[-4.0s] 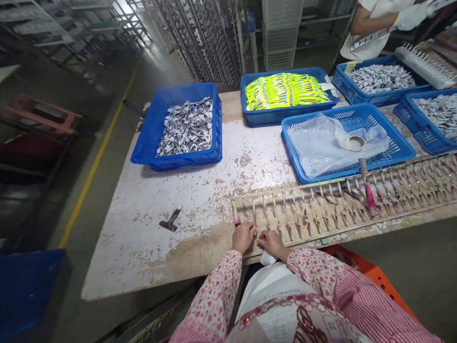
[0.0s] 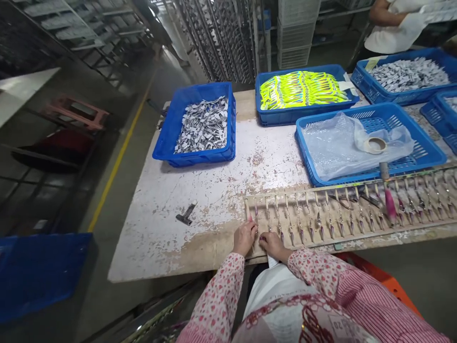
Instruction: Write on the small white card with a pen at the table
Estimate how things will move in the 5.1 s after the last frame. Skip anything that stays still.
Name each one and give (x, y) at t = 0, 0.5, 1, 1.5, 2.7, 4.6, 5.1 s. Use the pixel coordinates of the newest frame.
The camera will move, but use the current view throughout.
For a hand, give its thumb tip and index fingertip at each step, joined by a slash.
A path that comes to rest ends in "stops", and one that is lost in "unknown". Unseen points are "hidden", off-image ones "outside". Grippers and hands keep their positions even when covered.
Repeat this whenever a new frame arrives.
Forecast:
small white card: (273, 261) (272, 261) (272, 261) (274, 258) (320, 250) (361, 208) (405, 202)
left hand: (255, 226)/(258, 226) (257, 228)/(257, 231) (257, 228)/(257, 227) (261, 246)/(257, 233) (273, 242)/(270, 241) (365, 198)/(351, 203) unknown
right hand: (262, 240)/(260, 241) (261, 241)/(260, 240) (262, 239)/(259, 240) (271, 239)/(269, 239) (320, 235)/(322, 236) (368, 217)/(371, 217) (409, 216)/(414, 217)

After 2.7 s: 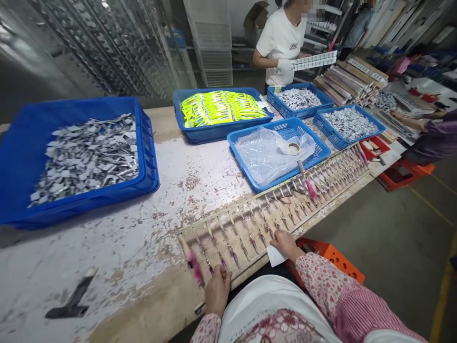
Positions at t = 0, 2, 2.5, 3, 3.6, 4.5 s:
small white card: (276, 255) (295, 203) (321, 187) (371, 181) (392, 158) (382, 155)
yellow paper pad: hidden hidden (364, 143) (364, 143) (364, 143) (369, 134)
left hand: (228, 272)/(225, 274) (295, 194)/(288, 201) unknown
right hand: (273, 240)/(275, 240) (301, 208)/(303, 207) (325, 197)/(328, 197) (375, 185)/(373, 188) (400, 156)/(394, 162) (375, 144)/(368, 141)

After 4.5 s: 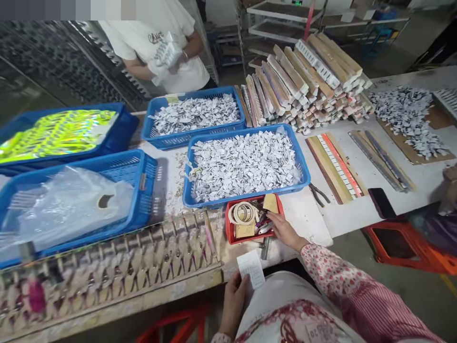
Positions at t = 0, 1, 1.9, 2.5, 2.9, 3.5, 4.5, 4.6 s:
small white card: (251, 269) (239, 263) (233, 262) (232, 259) (230, 252) (227, 240) (240, 246) (241, 246)
bunch of masking tape rolls: (243, 212) (243, 212) (243, 212) (243, 212) (241, 213) (241, 217) (243, 225) (244, 226)
yellow paper pad: (271, 203) (256, 211) stops
left hand: (250, 274)/(251, 269) (236, 268)/(240, 262) (229, 266)/(233, 262) (229, 264)/(233, 261) unknown
right hand: (274, 226)/(266, 215) (251, 234)/(249, 230) (258, 230)/(257, 229) (258, 231)/(250, 224) (252, 222)/(248, 221) (248, 220)/(250, 208) (247, 225)/(245, 222) (249, 225)/(246, 221)

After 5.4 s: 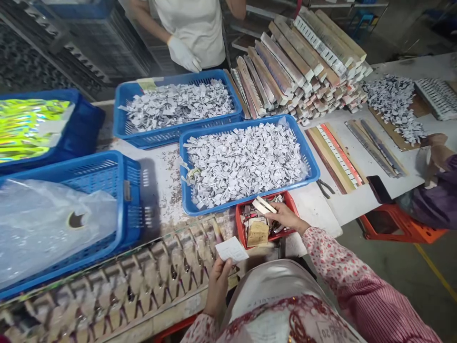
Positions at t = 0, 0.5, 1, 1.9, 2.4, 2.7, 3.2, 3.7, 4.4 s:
small white card: (232, 252) (248, 260) (240, 261) (243, 257) (245, 255) (244, 257) (242, 256) (246, 258) (243, 261)
bunch of masking tape rolls: (264, 206) (273, 208) stops
yellow paper pad: (286, 215) (286, 215) (286, 215) (289, 204) (265, 210) stops
worn tan paper pad: (258, 233) (257, 234) (255, 216) (258, 228) stops
left hand: (232, 258)/(234, 249) (246, 265)/(251, 258) (237, 268)/(242, 257) (243, 262)/(247, 252) (244, 262)/(247, 254) (245, 264)/(247, 260) (243, 264)/(244, 256) (246, 265)/(248, 256) (242, 270)/(245, 266)
right hand: (264, 215)/(260, 210) (263, 234)/(253, 226) (269, 213)/(258, 210) (290, 210)/(284, 199) (262, 238)/(257, 220) (279, 225)/(276, 218) (263, 243)/(259, 237) (286, 223)/(279, 215) (281, 224)/(278, 217)

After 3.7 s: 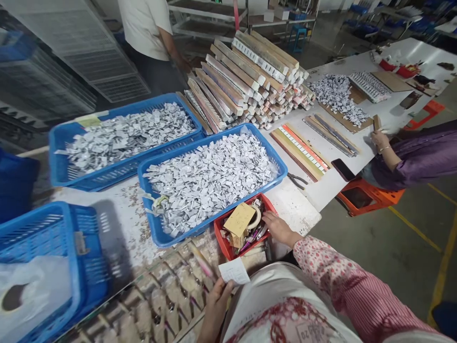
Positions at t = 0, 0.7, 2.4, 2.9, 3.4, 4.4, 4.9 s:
small white card: (233, 272) (230, 277) (377, 246) (398, 230) (414, 218) outside outside
left hand: (233, 279)/(236, 270) (229, 286)/(235, 281) (385, 258)/(363, 260) (386, 219)/(372, 219) (410, 208)/(396, 211) outside outside

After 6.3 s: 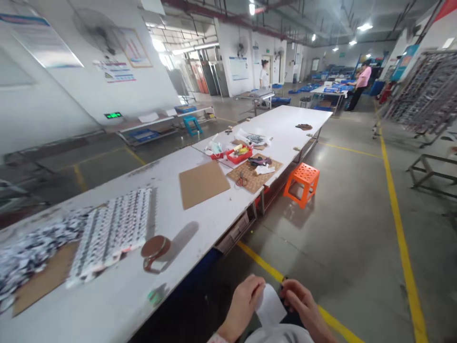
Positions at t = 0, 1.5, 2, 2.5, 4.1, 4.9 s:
small white card: (270, 307) hidden hidden hidden (245, 186) (245, 187)
dark pen: hidden (239, 137) (242, 141) (256, 139) (263, 150) (263, 151)

